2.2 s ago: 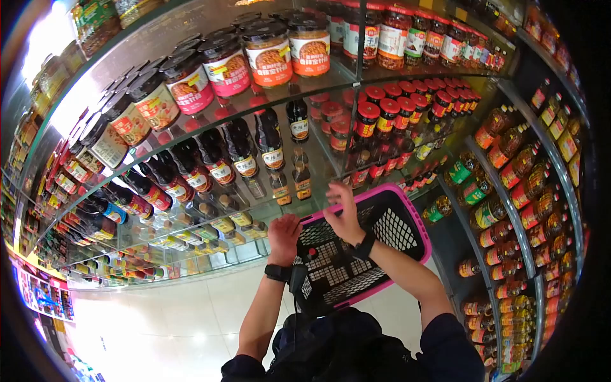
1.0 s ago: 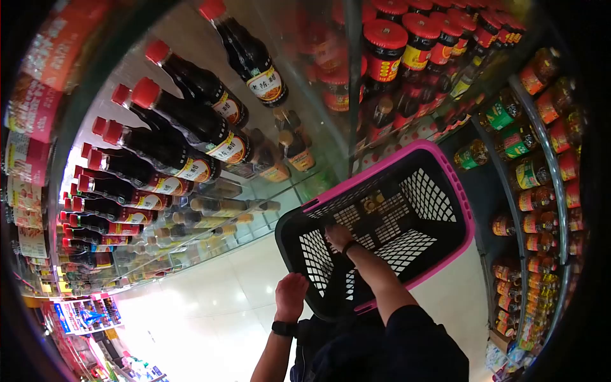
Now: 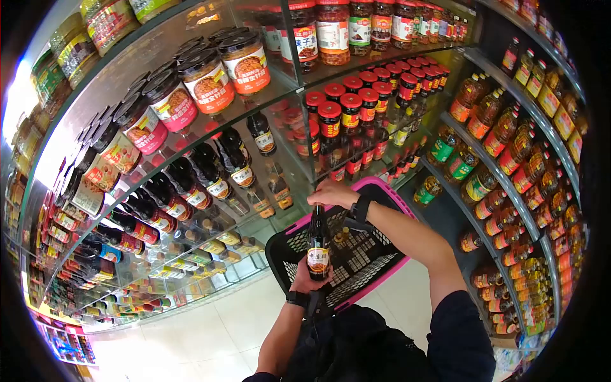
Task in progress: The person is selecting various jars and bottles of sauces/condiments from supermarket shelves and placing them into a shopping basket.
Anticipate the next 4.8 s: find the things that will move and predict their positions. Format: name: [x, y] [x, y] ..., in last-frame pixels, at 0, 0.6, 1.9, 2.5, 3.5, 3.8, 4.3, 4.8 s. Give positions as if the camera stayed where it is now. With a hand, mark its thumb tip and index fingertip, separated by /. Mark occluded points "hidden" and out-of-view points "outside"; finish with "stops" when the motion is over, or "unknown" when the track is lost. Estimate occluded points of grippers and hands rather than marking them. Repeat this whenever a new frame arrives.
dark vinegar bottle with red cap and white label: [318, 246] [310, 237] [268, 146] [268, 147] [264, 142] stops
left hand: [312, 252]/[326, 254] [300, 247]/[316, 246] [263, 166]/[272, 167] [260, 169]/[272, 168] [271, 212]/[287, 205] [301, 257]/[309, 255] [309, 278]/[316, 277] [307, 279]/[313, 278]
right hand: [314, 200]/[326, 201] [289, 215]/[290, 211] [252, 124]/[253, 123] [249, 127]/[255, 123] [302, 184]/[303, 163] [346, 232]/[347, 231] [336, 225]/[337, 220] [338, 225]/[342, 225]

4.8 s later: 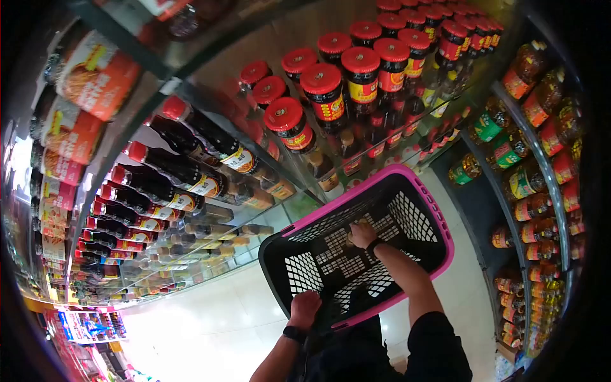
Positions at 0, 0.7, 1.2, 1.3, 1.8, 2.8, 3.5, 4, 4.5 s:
slim sauce bottle with yellow and red label: [351, 239] [327, 276] [319, 308] [320, 315] [311, 341] [252, 364] [189, 371] [145, 354] [129, 337]
left hand: [305, 295]/[312, 292] [309, 283]/[333, 287] [300, 300]/[314, 301] [302, 306]/[315, 307] [291, 326]/[301, 324] [256, 350]/[256, 344] [195, 370]/[197, 367] [156, 356]/[159, 354] [140, 341]/[142, 337]
right hand: [350, 231]/[356, 229] [331, 208]/[332, 216] [357, 256]/[353, 264] [362, 271]/[358, 277] [368, 319]/[364, 322] [261, 356]/[263, 358] [183, 352]/[186, 354] [135, 334]/[138, 337] [121, 317]/[124, 320]

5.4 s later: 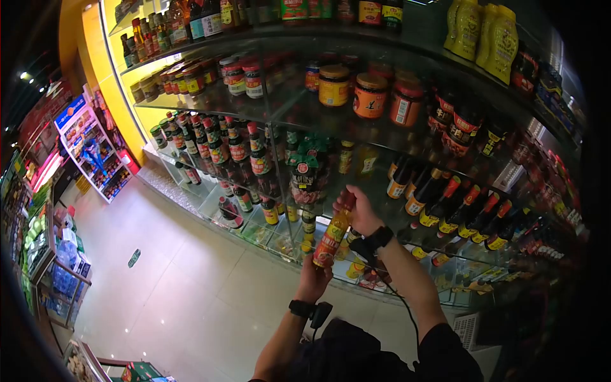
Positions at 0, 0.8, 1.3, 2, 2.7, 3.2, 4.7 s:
slim sauce bottle with yellow and red label: [333, 234] [339, 163] [337, 154] [335, 155] [334, 152] [334, 152] hidden
left hand: [312, 251]/[326, 251] [340, 190]/[341, 185] [333, 174]/[337, 173] [327, 176]/[334, 176] [316, 192]/[324, 193] [309, 254]/[313, 255] [493, 326]/[494, 328]
right hand: [349, 182]/[346, 194] [345, 126]/[342, 132] [339, 128]/[338, 131] [332, 134]/[334, 126] [329, 160]/[347, 133] [347, 238]/[364, 220] [497, 347]/[499, 344]

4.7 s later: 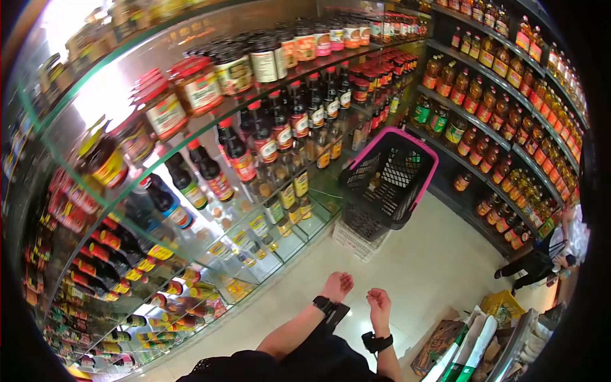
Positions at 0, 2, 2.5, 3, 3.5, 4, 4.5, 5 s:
flat bottle of yellow oil: [375, 181] hidden [388, 163] [398, 150] [409, 134] [404, 146] [409, 152] [409, 177]
left hand: [341, 273]/[345, 273] [403, 174]/[401, 176] [401, 176]/[399, 176] [402, 177]/[403, 178] [392, 157]/[395, 159] [394, 152]/[397, 150] [395, 161]/[400, 159] [399, 186]/[403, 181]
right hand: [370, 296]/[372, 290] [382, 151]/[379, 146] [380, 159]/[378, 157] [393, 150]/[393, 148] [410, 110]/[411, 112] [403, 123]/[403, 126] [412, 127]/[412, 131] [407, 147]/[407, 150]

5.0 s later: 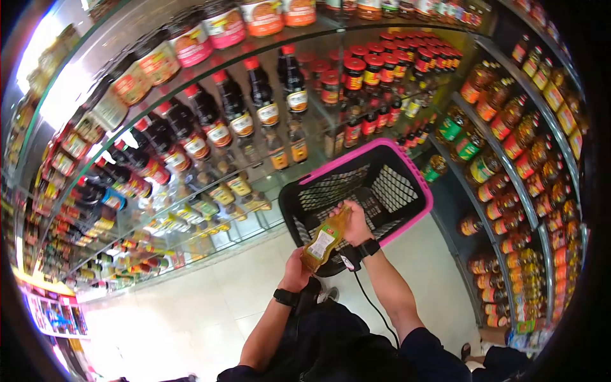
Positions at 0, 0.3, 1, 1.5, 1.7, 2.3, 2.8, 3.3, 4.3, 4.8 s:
flat bottle of yellow oil: [326, 241] [294, 255] [191, 273] [167, 275] [156, 279] [105, 286] [71, 266] [58, 250] [57, 239] [56, 235]
left hand: [303, 247]/[316, 242] [282, 265]/[290, 266] [183, 276]/[193, 275] [159, 283]/[166, 279] [151, 287]/[158, 281] [109, 294]/[113, 290] [73, 276]/[77, 271] [60, 256]/[63, 253] [61, 243]/[61, 240] [61, 239]/[61, 239]
right hand: [346, 200]/[343, 205] [298, 217]/[298, 220] [173, 244]/[176, 247] [152, 248]/[154, 251] [137, 255]/[138, 256] [85, 272]/[86, 271] [53, 254]/[55, 255] [40, 237]/[42, 239] [41, 235]/[44, 232] [41, 222]/[36, 214]

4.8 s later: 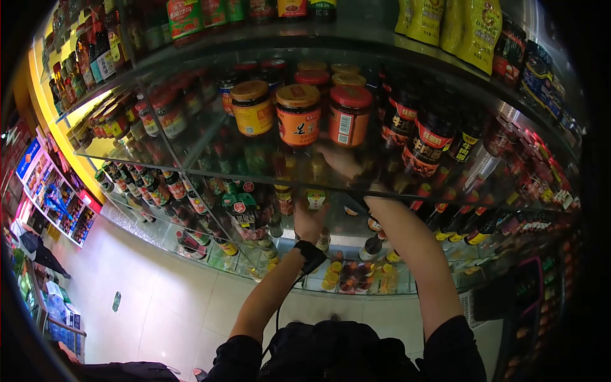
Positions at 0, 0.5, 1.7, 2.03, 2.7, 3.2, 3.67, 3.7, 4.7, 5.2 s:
small dark bottle with red cap: [371, 247] [371, 247] [371, 247] [371, 247] [371, 247] [371, 247] [361, 249] [361, 249] [362, 294] [363, 300]
small pale glass bottle with gold cap: [324, 240] [324, 240] [324, 240] [324, 240] [324, 240] [324, 240] [324, 240] [324, 240] [310, 238] [316, 259]
left hand: [325, 205]/[306, 200] [325, 205]/[306, 200] [302, 237]/[306, 241] [317, 284]/[319, 285] [344, 283]/[347, 287] [356, 282]/[358, 285] [323, 271]/[326, 273] [321, 271]/[324, 272] [326, 228]/[316, 225] [323, 246]/[320, 247]
right hand: [316, 144]/[322, 124] [304, 141]/[306, 137] [325, 249]/[320, 243] [345, 299]/[343, 297] [431, 235]/[440, 235] [383, 260]/[397, 252] [364, 228]/[371, 222] [364, 228]/[371, 222] [377, 277]/[377, 278] [381, 284]/[381, 286]

